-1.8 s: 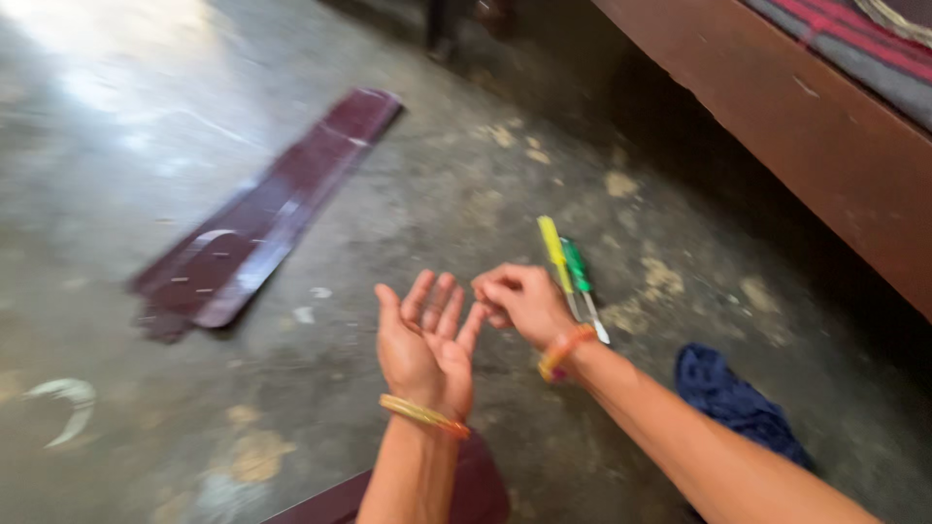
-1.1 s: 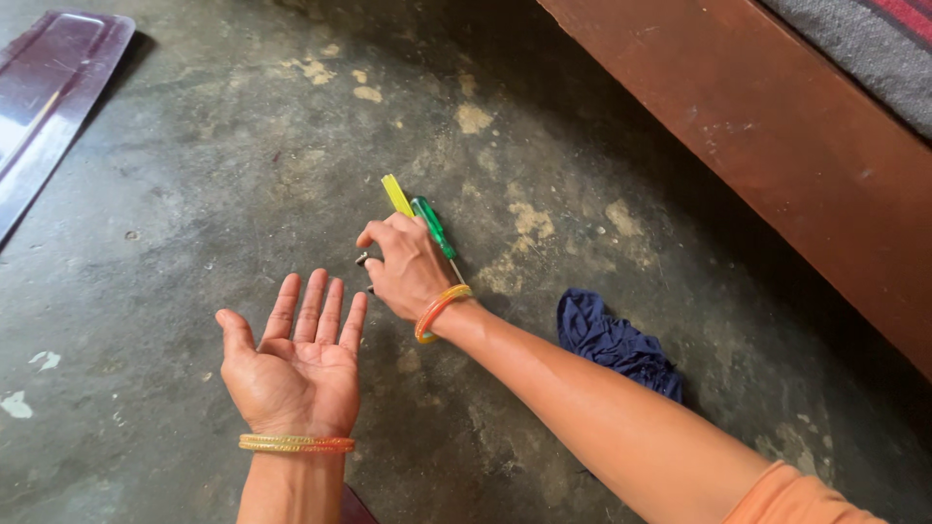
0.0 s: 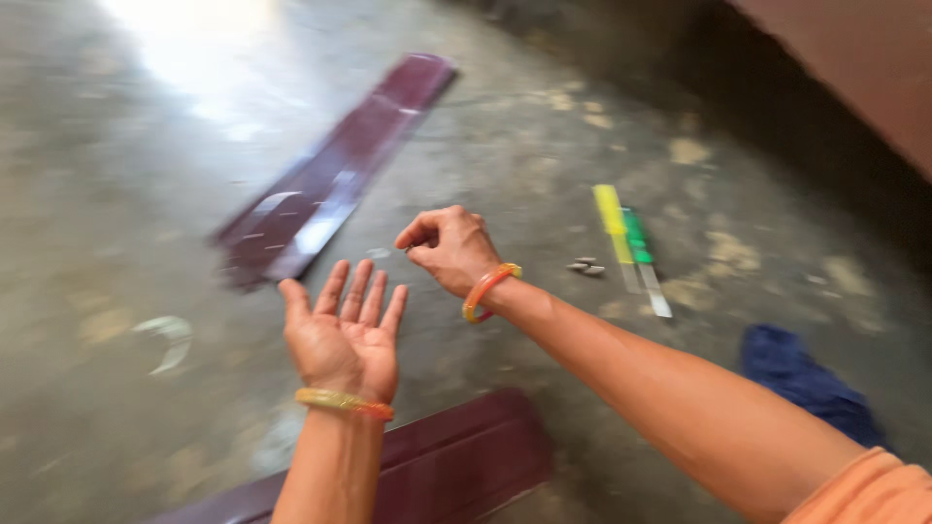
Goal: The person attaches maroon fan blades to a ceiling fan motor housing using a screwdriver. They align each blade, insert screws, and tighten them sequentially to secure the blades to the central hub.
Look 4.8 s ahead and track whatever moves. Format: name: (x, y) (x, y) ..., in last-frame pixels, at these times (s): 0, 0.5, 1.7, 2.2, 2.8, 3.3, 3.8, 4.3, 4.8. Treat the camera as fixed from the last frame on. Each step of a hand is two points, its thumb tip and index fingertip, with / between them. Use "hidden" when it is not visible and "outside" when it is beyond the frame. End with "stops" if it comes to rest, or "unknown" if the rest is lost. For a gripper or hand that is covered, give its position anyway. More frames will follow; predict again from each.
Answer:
small metal screw: (405, 250) outside outside outside outside outside hidden hidden hidden
right hand: (414, 250)/(404, 242) outside outside outside outside outside outside outside outside

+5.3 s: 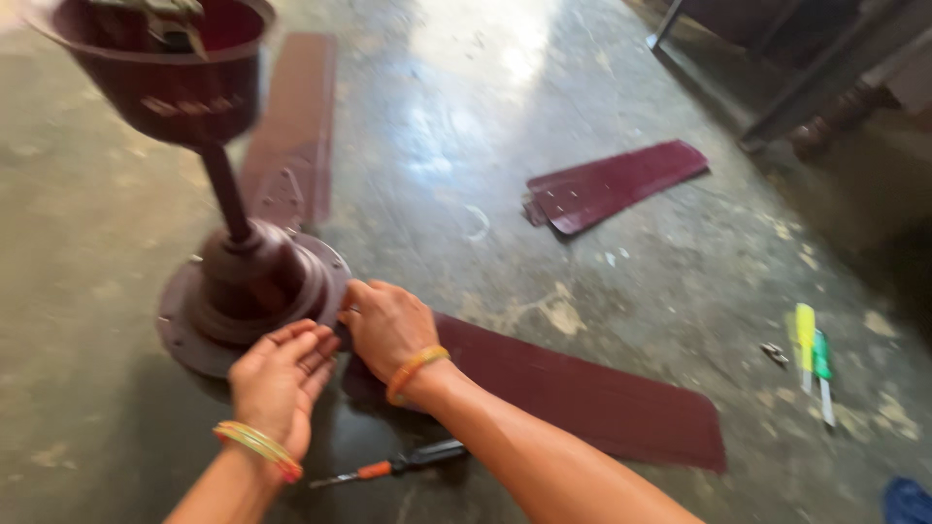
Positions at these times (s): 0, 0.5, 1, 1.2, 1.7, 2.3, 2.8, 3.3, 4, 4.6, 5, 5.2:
maroon fan blade: (561, 396) (561, 396) (561, 396) (530, 409) (531, 407) (516, 409) (533, 419) (457, 441) (446, 507) stops
black and orange screwdriver: (390, 467) (403, 401) (415, 341) (398, 319) (349, 290) (357, 279) (353, 280) (383, 285) (427, 306) (355, 285) (354, 294) (358, 295)
left hand: (308, 331)/(311, 321) (304, 370)/(302, 361) (327, 382)/(322, 378) (366, 377)/(371, 366) (353, 381)/(360, 370) (338, 378)/(349, 372) (334, 371)/(351, 367) (323, 363)/(329, 353) (251, 188)/(130, 98) (225, 167)/(211, 146) (205, 177)/(229, 152) (198, 176)/(224, 165)
right hand: (340, 310)/(348, 297) (368, 431)/(365, 424) (426, 356)/(424, 343) (390, 325)/(402, 311) (334, 309)/(334, 296) (336, 302)/(340, 296) (338, 302)/(347, 298) (377, 306)/(382, 284) (457, 322)/(431, 291) (392, 273)/(363, 273) (384, 273)/(361, 281) (379, 278)/(362, 284)

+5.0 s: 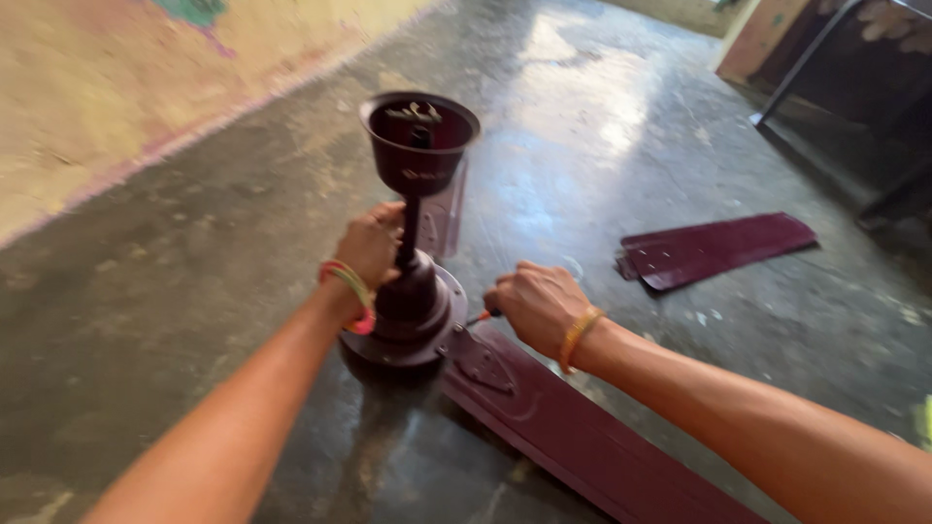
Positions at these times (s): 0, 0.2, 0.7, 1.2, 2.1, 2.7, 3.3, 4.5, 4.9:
black and orange screwdriver: (489, 313) (493, 312) (495, 315) (500, 313) (490, 315) (479, 317) (459, 323) (440, 335) (436, 333)
left hand: (393, 220)/(408, 205) (385, 220)/(399, 213) (396, 221)/(414, 214) (409, 204)/(406, 180) (377, 177)/(395, 173) (373, 171)/(395, 176) (367, 143)/(395, 149) (413, 174)/(430, 179) unknown
right hand: (511, 301)/(492, 306) (508, 303)/(494, 308) (510, 306)/(500, 309) (526, 306)/(503, 309) (510, 308)/(496, 310) (494, 316)/(490, 316) (467, 314)/(468, 317) (457, 316)/(454, 310) (442, 320)/(442, 313)

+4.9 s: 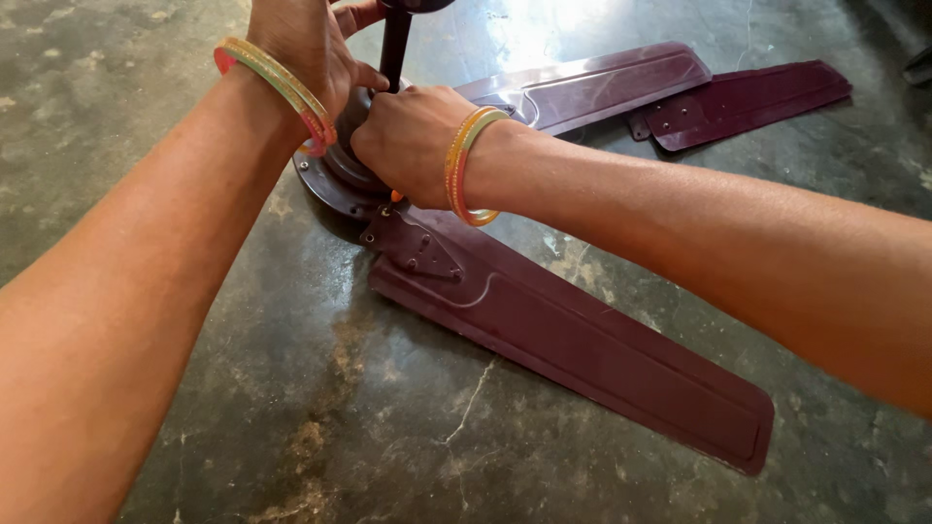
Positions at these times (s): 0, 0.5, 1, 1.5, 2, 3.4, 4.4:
maroon ceiling fan motor with downrod: (352, 158) (347, 165) (344, 139) (332, 159) (347, 159) (348, 144) (364, 157)
maroon fan blade: (568, 338) (568, 338) (568, 338) (568, 338) (568, 338) (568, 338) (591, 248)
black and orange screwdriver: (398, 194) (391, 191) (390, 176) (371, 184) (377, 182) (397, 174) (468, 155)
right hand: (405, 177)/(403, 168) (393, 176)/(366, 137) (386, 140)/(372, 96) (379, 175)/(367, 147) (380, 170)/(381, 142) (407, 179)/(398, 166) (488, 160)/(488, 160)

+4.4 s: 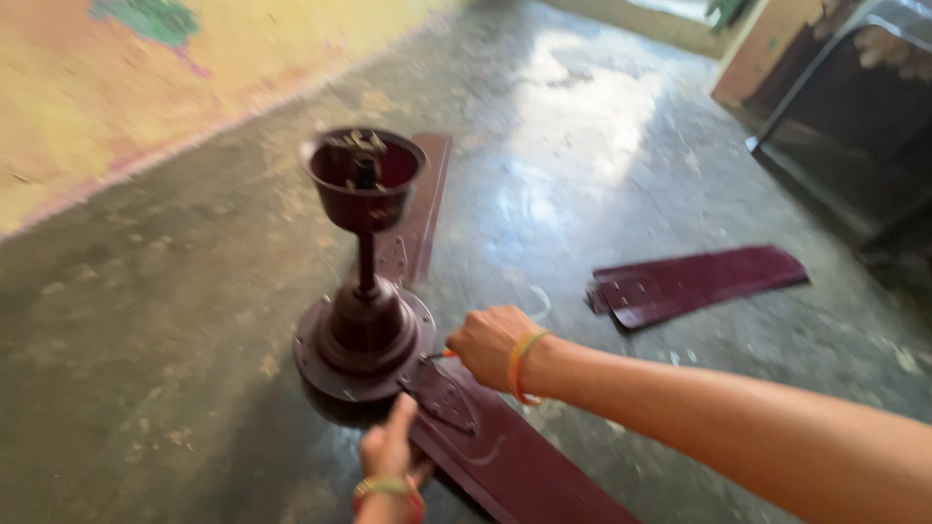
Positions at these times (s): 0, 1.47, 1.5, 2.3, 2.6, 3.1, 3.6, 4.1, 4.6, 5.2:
maroon fan blade: (510, 458) (536, 481) (544, 487) (608, 494) (615, 494) stops
left hand: (405, 401)/(412, 412) (426, 408)/(413, 382) (430, 410)/(418, 381) (446, 414)/(434, 384) stops
right hand: (466, 360)/(468, 358) (453, 349)/(457, 347) (455, 348)/(459, 347) (469, 357)/(459, 346) (460, 344)/(452, 323) (444, 333)/(448, 321) (437, 331)/(454, 319) (444, 327)/(448, 309) (462, 330)/(444, 316) (437, 326)/(455, 316)

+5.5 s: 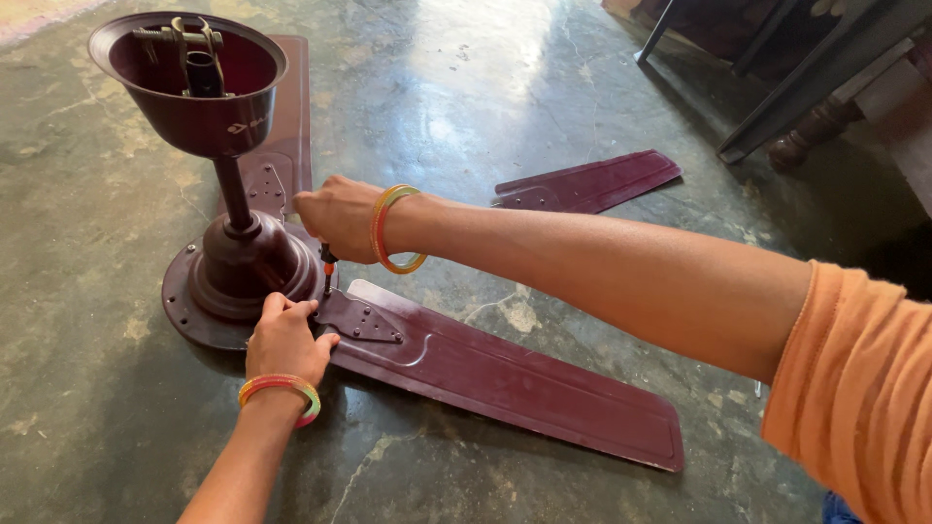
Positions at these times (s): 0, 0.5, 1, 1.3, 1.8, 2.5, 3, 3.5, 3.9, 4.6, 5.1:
right hand: (325, 242)/(325, 229) (308, 233)/(295, 212) (296, 229)/(309, 215) (325, 227)/(299, 217) (301, 228)/(307, 216) (295, 233)/(329, 211) (308, 223)/(340, 212) (333, 216)/(311, 210) (297, 225)/(334, 210) (313, 226)/(346, 214) (351, 237)/(341, 240)

